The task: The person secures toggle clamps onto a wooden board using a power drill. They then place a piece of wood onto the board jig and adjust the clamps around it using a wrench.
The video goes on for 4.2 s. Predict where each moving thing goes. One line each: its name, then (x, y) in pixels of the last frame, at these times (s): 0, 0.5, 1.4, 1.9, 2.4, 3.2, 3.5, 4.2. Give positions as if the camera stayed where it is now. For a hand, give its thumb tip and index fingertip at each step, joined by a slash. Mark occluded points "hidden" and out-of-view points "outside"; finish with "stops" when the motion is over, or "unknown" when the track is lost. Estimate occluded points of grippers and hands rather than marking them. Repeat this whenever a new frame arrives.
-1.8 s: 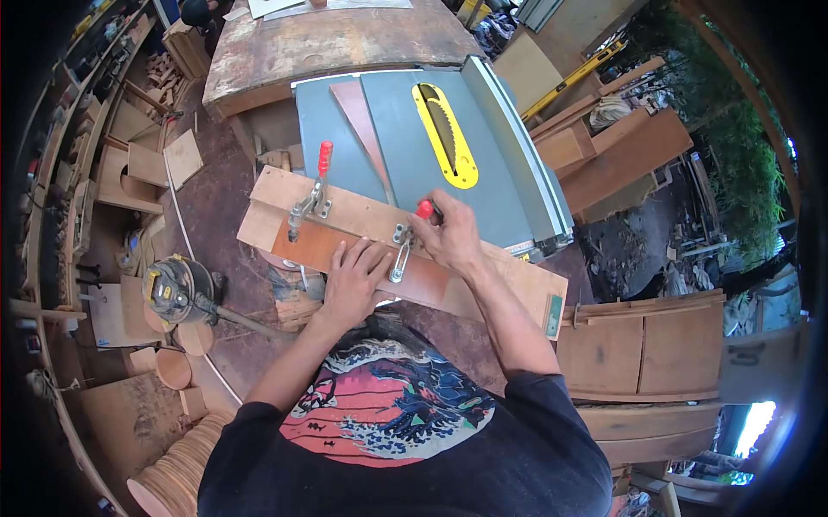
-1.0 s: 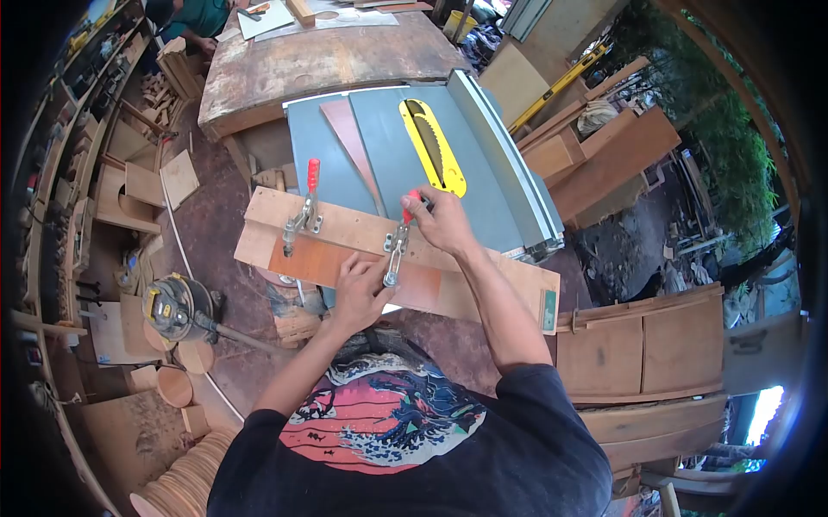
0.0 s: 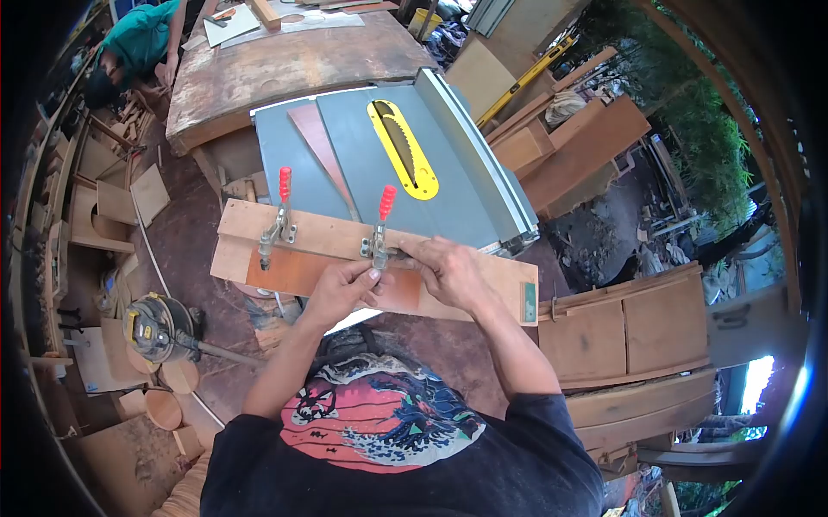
black wrench: (399, 256) (392, 257) (407, 242) (417, 230) (406, 261) hidden hidden (364, 257)
red-handled toggle clamp: (382, 235) (380, 233) (379, 233) (384, 233) (387, 229) (390, 225) (394, 209) (388, 235)
left hand: (376, 272)/(387, 276) (381, 267)/(386, 282) (391, 273)/(381, 267) (395, 267)/(379, 255) (390, 264)/(384, 242) (405, 278)/(388, 241) (388, 270)/(384, 265) (386, 269)/(375, 285)
right hand: (416, 263)/(405, 245) (418, 278)/(410, 251) (333, 318)/(325, 298) (441, 235)/(437, 224) (429, 307)/(421, 291) (408, 306)/(413, 283) (354, 285)/(353, 273) (300, 283)/(291, 288)

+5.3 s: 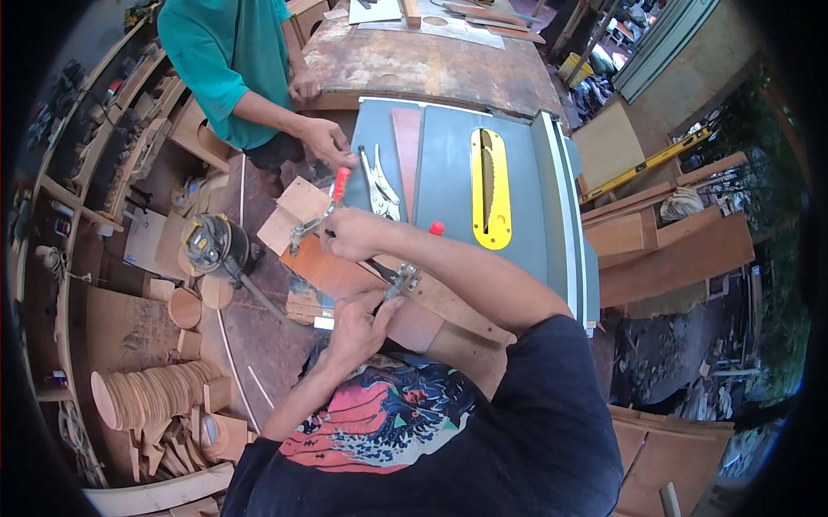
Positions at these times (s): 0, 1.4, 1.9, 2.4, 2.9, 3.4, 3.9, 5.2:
black wrench: (373, 266) (449, 328) (409, 320) (408, 331) (327, 244) (324, 248) (321, 261) (289, 248)
red-handled toggle clamp: (411, 269) (394, 278) (379, 274) (357, 276) (332, 264) stops
wooden jig board: (399, 287) (398, 289) (396, 286) (398, 288) (379, 283) (386, 281) stops
left hand: (399, 299)/(390, 304) (378, 325)/(382, 299) (365, 322)/(383, 258) (363, 320)/(376, 264) (299, 245)/(309, 220) (297, 240)/(311, 220) (299, 242)/(308, 219) (300, 241)/(313, 224)
right hand: (328, 245)/(331, 244) (438, 266)/(452, 253) (409, 264)/(425, 259) (410, 270)/(429, 265) (366, 240)/(356, 241) (364, 250)/(352, 252) (323, 255)/(318, 250) (295, 274)/(277, 258)

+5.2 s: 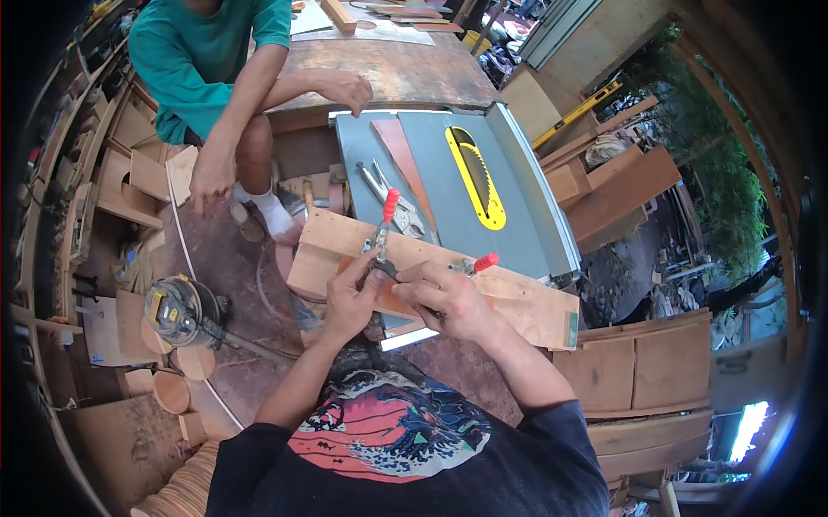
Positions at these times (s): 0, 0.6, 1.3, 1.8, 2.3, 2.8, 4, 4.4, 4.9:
black wrench: (400, 279) (401, 288) (388, 267) (412, 271) (386, 245) (390, 253) (400, 244) (398, 246) (383, 280)
left hand: (381, 271)/(379, 251) (378, 269)/(370, 254) (380, 266)/(383, 253) (375, 266)/(379, 252) (376, 276)/(369, 254) (377, 278)/(372, 268) (353, 268)/(375, 280) (357, 269)/(375, 283) (365, 297)/(366, 285)
right hand: (411, 302)/(396, 293) (412, 310)/(396, 290) (393, 282)/(397, 273) (415, 280)/(403, 265) (398, 240)/(385, 234) (402, 256)/(386, 248) (385, 259)/(382, 262) (383, 258)/(375, 261) (375, 288)/(367, 278)

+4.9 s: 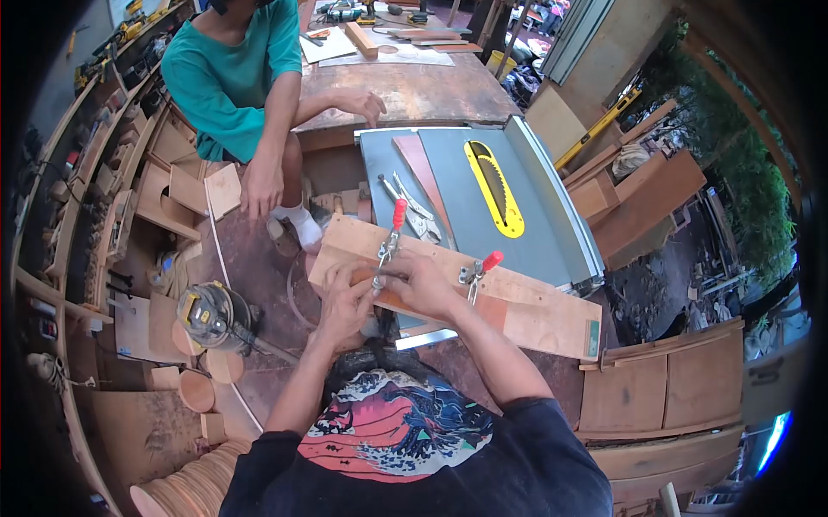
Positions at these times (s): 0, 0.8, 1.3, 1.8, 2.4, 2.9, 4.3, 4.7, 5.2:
black wrench: (392, 274) (411, 230) (407, 234) (411, 225) (400, 254) (415, 223) (415, 212) (421, 225) (377, 274)
left hand: (376, 292)/(379, 281) (374, 298)/(373, 282) (381, 308)/(372, 278) (384, 296)/(379, 284) stops
right hand: (384, 281)/(377, 272) (389, 236)/(400, 228) (389, 240)/(401, 231) (389, 228)/(402, 222) (386, 261)/(394, 246) (396, 228)/(403, 213) (393, 217)/(402, 217) (397, 226)/(411, 224) (383, 282)/(377, 271)

